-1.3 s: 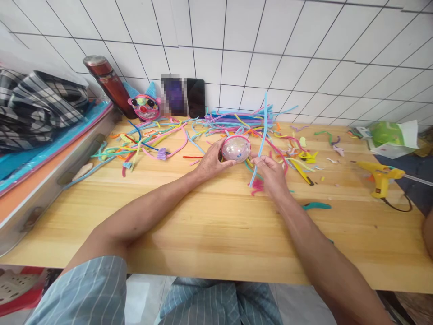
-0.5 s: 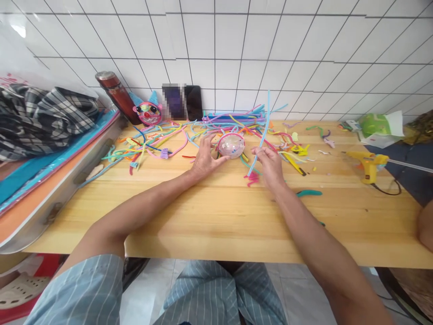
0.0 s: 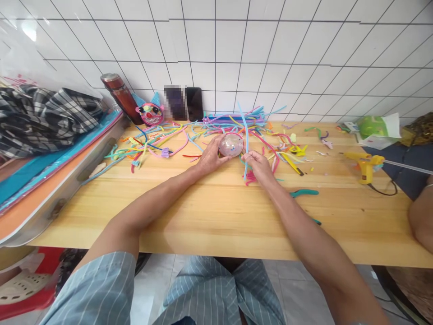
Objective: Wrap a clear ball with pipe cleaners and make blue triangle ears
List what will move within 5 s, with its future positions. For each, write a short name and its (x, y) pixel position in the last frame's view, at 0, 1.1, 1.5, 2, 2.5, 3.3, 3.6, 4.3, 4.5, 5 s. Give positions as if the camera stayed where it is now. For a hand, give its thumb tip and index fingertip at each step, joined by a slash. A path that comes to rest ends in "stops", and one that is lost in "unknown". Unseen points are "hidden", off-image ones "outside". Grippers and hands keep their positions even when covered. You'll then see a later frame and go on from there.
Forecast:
light blue pipe cleaner: (247, 140) (253, 127) (252, 145) (260, 157) (265, 161) (232, 170) stops
left hand: (230, 158)/(227, 134) (236, 170)/(232, 174) (238, 180)/(234, 184) (237, 174)/(231, 181) (233, 168)/(226, 176) (229, 169)/(225, 177) (227, 166)/(224, 176) (231, 172)/(226, 175) (230, 171)/(226, 175) (230, 169)/(224, 173)
right hand: (243, 155)/(243, 161) (241, 151)/(243, 157) (235, 163)/(239, 166) (238, 165)/(241, 168) (236, 165)/(239, 168) (239, 172)/(234, 171) (236, 174)/(230, 172) stops

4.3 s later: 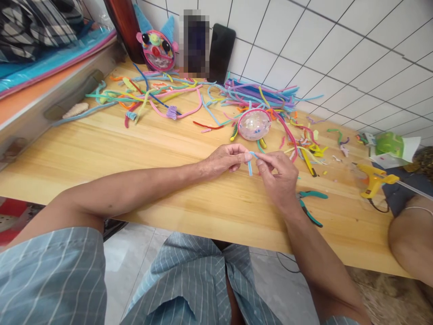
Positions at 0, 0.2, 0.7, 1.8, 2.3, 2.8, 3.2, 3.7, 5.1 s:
light blue pipe cleaner: (254, 155) (253, 155) (254, 154) (255, 156) (253, 161) (253, 158) (253, 160) (249, 164) (251, 163)
left hand: (259, 157)/(246, 158) (260, 156)/(245, 158) (259, 153)/(244, 156) (255, 153)/(245, 161) (250, 164)/(247, 166) (249, 179)/(257, 148) (247, 177)/(256, 160) (249, 183)/(242, 177) (247, 167)/(244, 172)

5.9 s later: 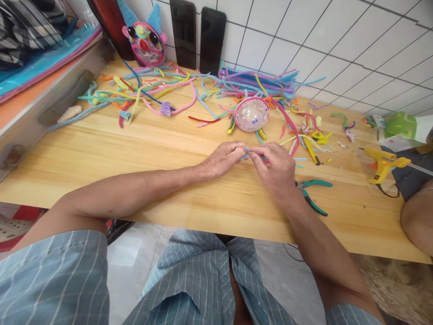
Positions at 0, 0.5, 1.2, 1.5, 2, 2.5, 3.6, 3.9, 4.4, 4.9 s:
light blue pipe cleaner: (247, 152) (244, 146) (244, 146) (248, 144) (252, 144) (256, 139) (258, 139) (256, 138) (253, 143) (254, 145)
left hand: (247, 150)/(240, 159) (241, 142)/(236, 153) (239, 127)/(240, 156) (237, 137)/(243, 153) (242, 144)/(243, 148) (251, 156)/(244, 144) (254, 153)/(248, 151) (252, 152)/(247, 152) (249, 152)/(244, 152) (253, 158)/(245, 158)
right hand: (251, 152)/(246, 152) (250, 155)/(241, 148) (248, 154)/(243, 151) (253, 152)/(248, 149) (258, 151)/(253, 150) (260, 149)/(256, 144) (260, 148)/(258, 141) (254, 150)/(251, 141) (250, 154)/(248, 140) (251, 153)/(248, 143)

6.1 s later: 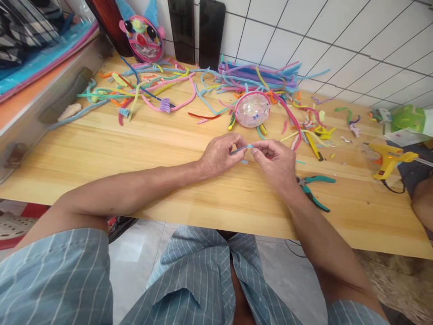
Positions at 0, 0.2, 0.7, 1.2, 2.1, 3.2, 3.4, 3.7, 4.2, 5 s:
left hand: (244, 150)/(244, 150) (242, 148)/(242, 150) (242, 151)/(243, 153) (241, 151)/(242, 154) (249, 158)/(248, 141) (248, 146)/(245, 141) (250, 147)/(245, 142) (256, 154)/(248, 145) (257, 153)/(251, 152) (254, 153)/(249, 153)
right hand: (253, 149)/(249, 148) (251, 150)/(246, 148) (253, 152)/(247, 153) (250, 153)/(245, 153) (254, 145)/(252, 140) (256, 146)/(251, 138) (253, 146)/(251, 139) (254, 145)/(253, 139) (252, 146)/(251, 141) (250, 148)/(248, 146)

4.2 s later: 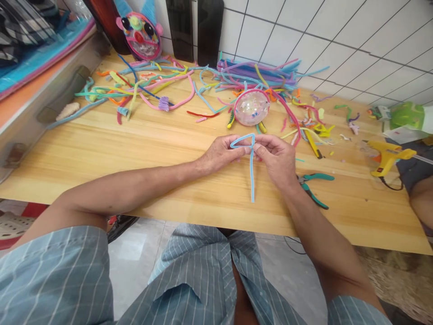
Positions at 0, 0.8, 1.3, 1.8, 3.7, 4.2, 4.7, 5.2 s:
yellow hot glue gun: (390, 152) (390, 152) (390, 152) (390, 152) hidden (326, 137) (290, 158) (288, 160)
left hand: (256, 151)/(250, 150) (253, 151)/(248, 151) (249, 148)/(244, 148) (250, 149)/(244, 149) (253, 154)/(246, 152) (247, 149)/(245, 147) stops
right hand: (251, 145)/(250, 139) (249, 147)/(247, 144) (247, 149)/(248, 139) (244, 152)/(245, 142) unknown

